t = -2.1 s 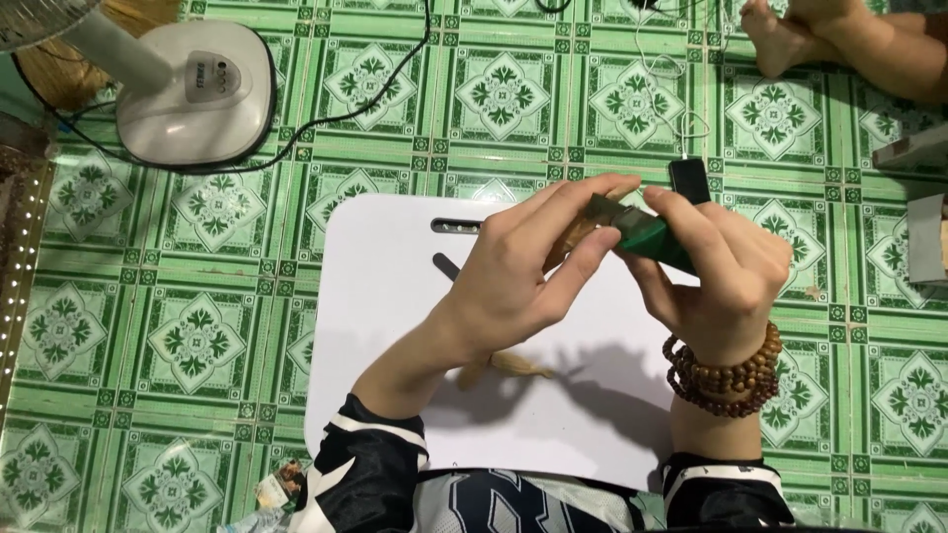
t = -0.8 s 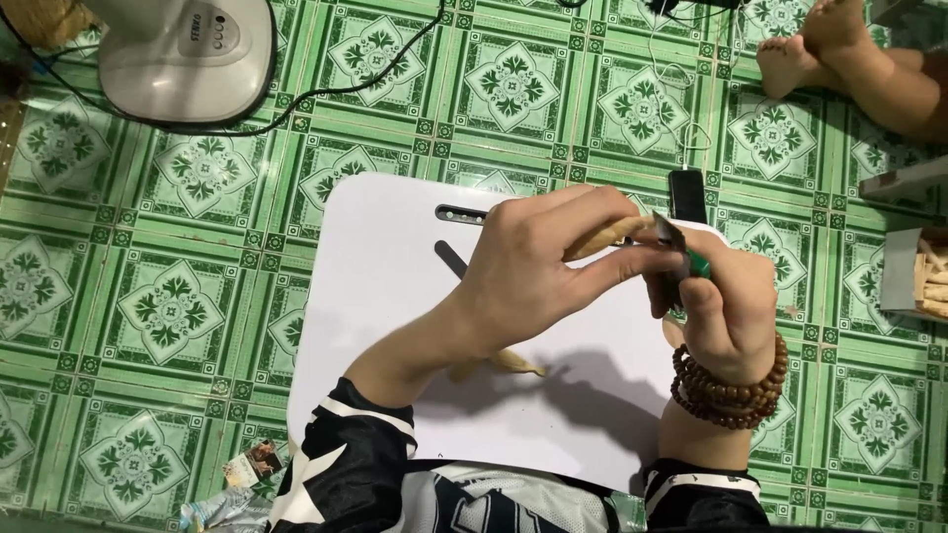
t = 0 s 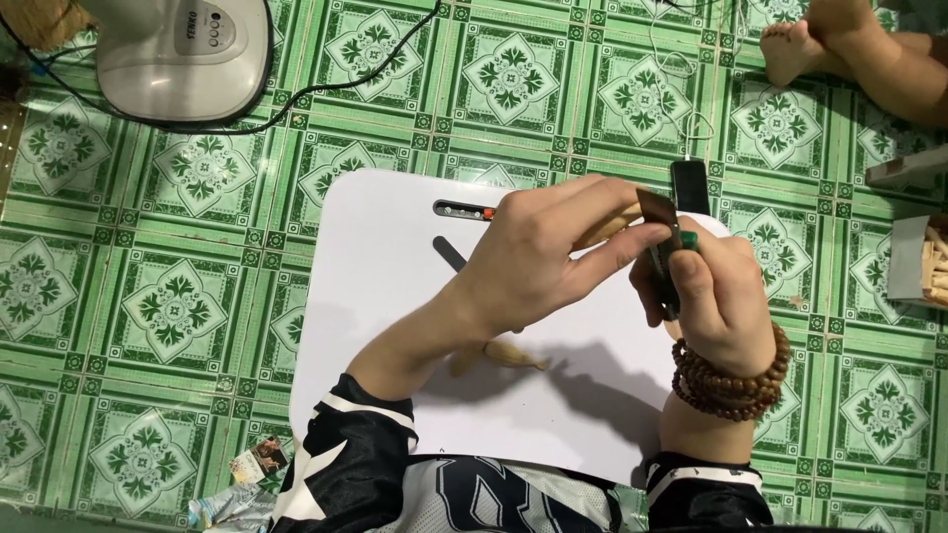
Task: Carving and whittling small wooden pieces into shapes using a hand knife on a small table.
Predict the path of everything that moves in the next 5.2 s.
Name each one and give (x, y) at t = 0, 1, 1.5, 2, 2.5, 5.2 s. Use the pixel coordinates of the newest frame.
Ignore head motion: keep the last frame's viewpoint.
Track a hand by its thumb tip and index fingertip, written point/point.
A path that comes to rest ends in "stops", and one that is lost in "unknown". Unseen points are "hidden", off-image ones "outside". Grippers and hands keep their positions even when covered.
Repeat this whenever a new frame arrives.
green-handled utility knife: (675, 247) (694, 233) (689, 234) (690, 235) (727, 213) (721, 331)
oval wooden blank: (607, 227) (611, 225) (605, 223) (599, 223) (592, 204) (685, 406)
left hand: (652, 239)/(650, 217) (643, 237)/(652, 203) (640, 236)/(647, 198) (635, 233)/(641, 203) (622, 209)/(626, 202) unknown
right hand: (680, 252)/(633, 252) (653, 226)/(697, 190) (644, 233)/(680, 196) (640, 230)/(681, 193) (661, 215)/(710, 173) (694, 322)/(701, 303)

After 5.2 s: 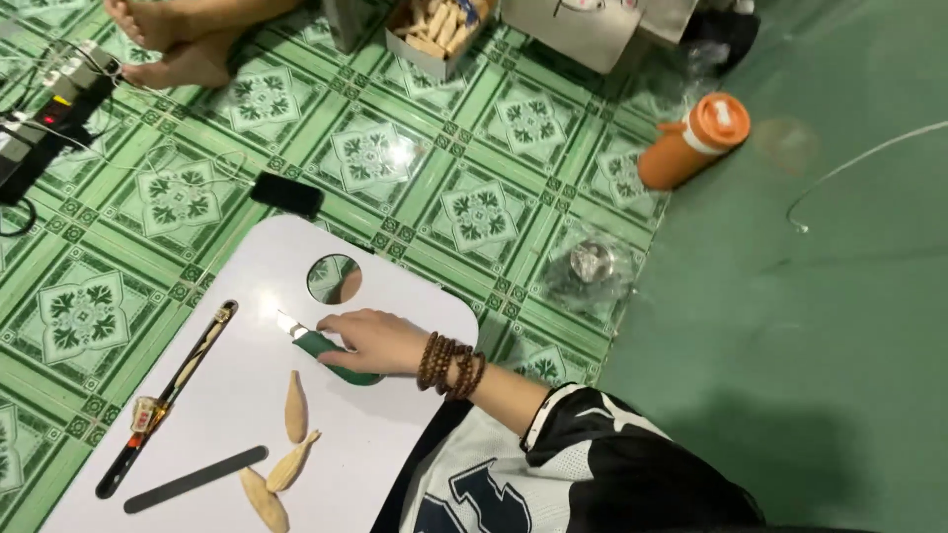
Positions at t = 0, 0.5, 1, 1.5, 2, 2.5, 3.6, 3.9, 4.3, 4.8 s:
green-handled utility knife: (326, 349) (297, 408) stops
white earbud case: hidden hidden outside (331, 233) (410, 290) (363, 302) (447, 245) (455, 247) (465, 250) (529, 244)
white charging cable: (859, 155) (859, 155) (740, 227) (611, 291) hidden outside outside outside outside (895, 106)
right hand: (322, 356)/(324, 329) (732, 261)/(688, 227) (799, 239)/(804, 210) (475, 271)/(454, 233) (624, 176)/(590, 143) (697, 149)/(670, 131) (530, 292)/(496, 271) (536, 294)/(508, 271) (546, 295)/(514, 266) (606, 200)/(624, 186)

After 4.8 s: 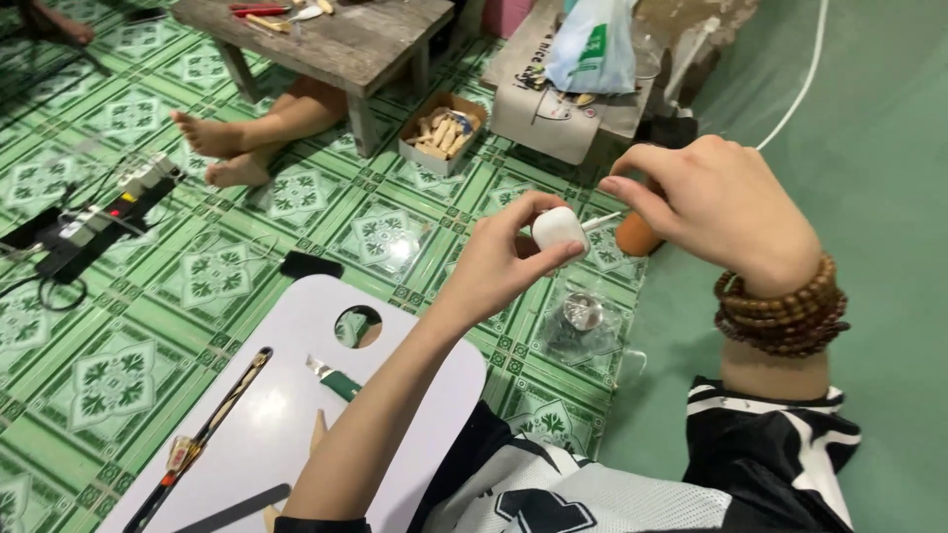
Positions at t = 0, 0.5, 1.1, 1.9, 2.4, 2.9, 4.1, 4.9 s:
white earbud case: (558, 231) (582, 260) (588, 263) (646, 268) (657, 265) (664, 288) stops
white charging cable: (807, 86) outside outside (806, 125) outside (671, 195) stops
left hand: (578, 250)/(568, 216) (608, 273)/(607, 255) (605, 279)/(596, 261) (572, 328)/(566, 324) (551, 332)/(544, 330) (551, 344)/(546, 345) (302, 424)/(272, 405) (284, 497)/(264, 503)
right hand: (618, 184)/(631, 177) (684, 187)/(695, 170) (619, 228)/(606, 247) (664, 234)/(661, 255) (698, 219)/(722, 210) (719, 209)/(816, 197) (334, 394)/(307, 358) (366, 392)/(353, 341)

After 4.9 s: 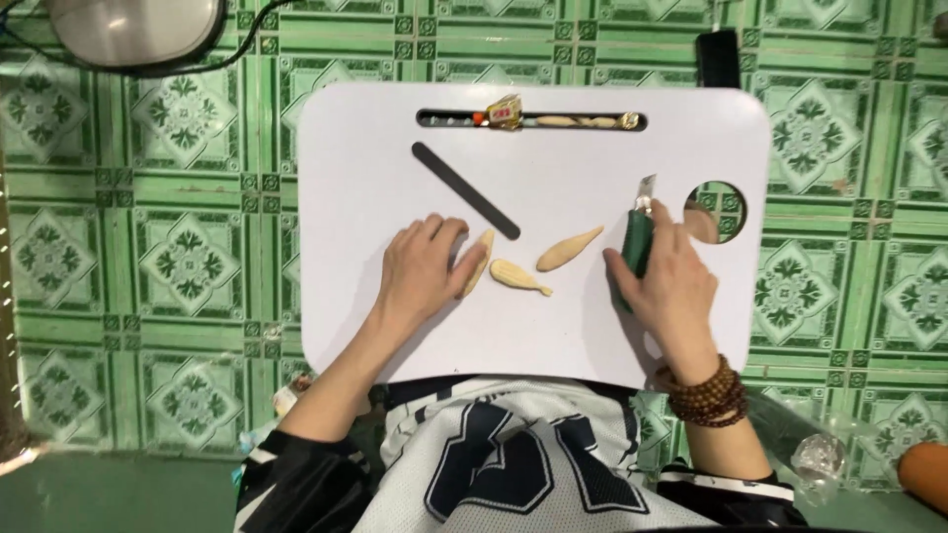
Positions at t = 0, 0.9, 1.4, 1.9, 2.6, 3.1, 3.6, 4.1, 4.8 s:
oval wooden blank: (478, 261) (478, 261) (478, 261) (478, 261) (478, 261) (478, 261) (495, 233) stops
white earbud case: (867, 464) (867, 464) (859, 480) (879, 468) (900, 464) (916, 484) outside hidden hidden
left hand: (482, 250)/(466, 232) (553, 263)/(551, 256) (548, 249)/(544, 244) (549, 251)/(541, 247) (548, 251)/(541, 248) (519, 241)/(518, 235) (495, 263)/(494, 238) (493, 267)/(482, 218) (497, 252)/(492, 218)
right hand: (608, 255)/(656, 203) (890, 395)/(891, 386) outside outside outside outside (946, 468)/(940, 450) (695, 296)/(697, 285) (642, 259)/(655, 222)

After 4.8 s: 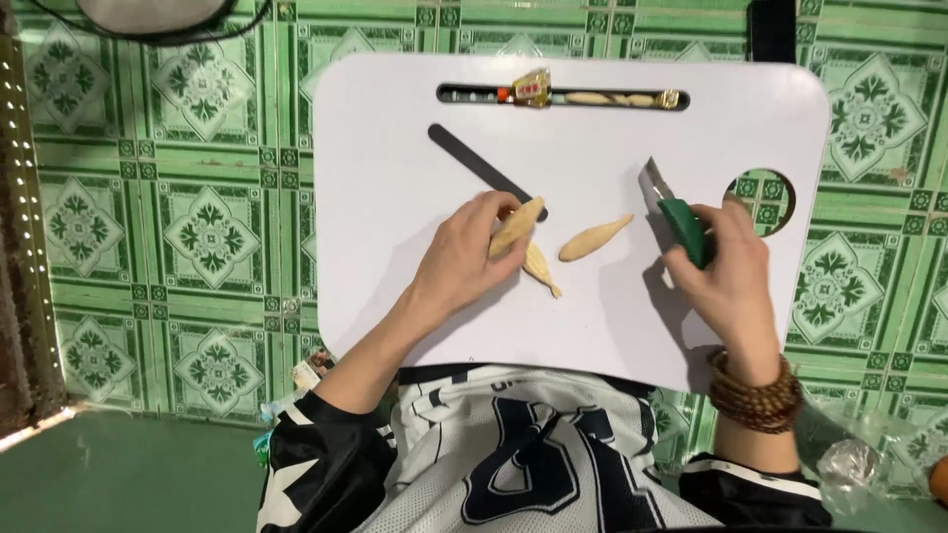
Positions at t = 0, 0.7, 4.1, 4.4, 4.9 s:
green-handled utility knife: (680, 221) (814, 141) hidden (733, 99) (707, 101)
oval wooden blank: (515, 227) (641, 133) (531, 166) (519, 182) (519, 182)
tapered wooden piece: (592, 238) (592, 238) (592, 238) (592, 238) (551, 264)
fish-shaped wooden piece with tail: (539, 268) (511, 344) stops
dark sanding file: (486, 172) (486, 172) (423, 195) (412, 257) (412, 257)
left hand: (521, 241)/(516, 206) (597, 129)/(715, 41) (519, 178)/(518, 156) (555, 236)/(535, 205) (559, 265)/(554, 261)
right hand: (676, 249)/(691, 210) (768, 166)/(798, 101) unknown

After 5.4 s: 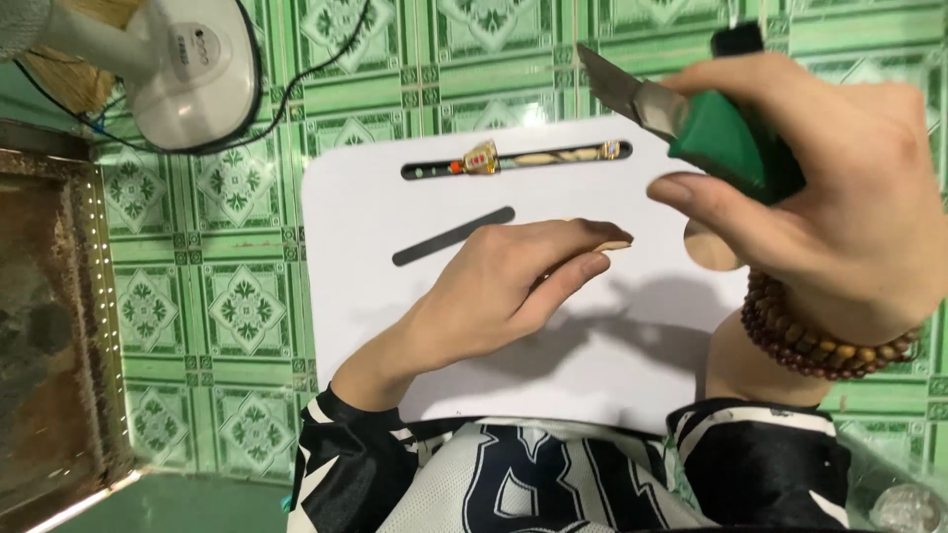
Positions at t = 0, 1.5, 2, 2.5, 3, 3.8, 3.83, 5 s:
green-handled utility knife: (711, 133) (699, 178) (681, 174) (689, 186) (685, 185) (680, 188) (680, 189) (664, 162)
tapered wooden piece: (592, 252) (559, 186) (559, 187) (576, 198) (569, 196) (552, 205) (552, 205) (539, 190)
left hand: (594, 262)/(617, 244) (620, 226)/(640, 110) (628, 217)/(632, 138) (634, 219)/(642, 152) (634, 208)/(607, 187) (632, 214)/(606, 172) (633, 213)/(605, 172) (629, 187)/(599, 168)
right hand: (646, 185)/(681, 89) (654, 185)/(683, 167) (647, 132)/(687, 142) (635, 126)/(696, 155) (665, 118)/(707, 183) (652, 133)/(692, 170) (653, 129)/(691, 171) (644, 128)/(674, 143)

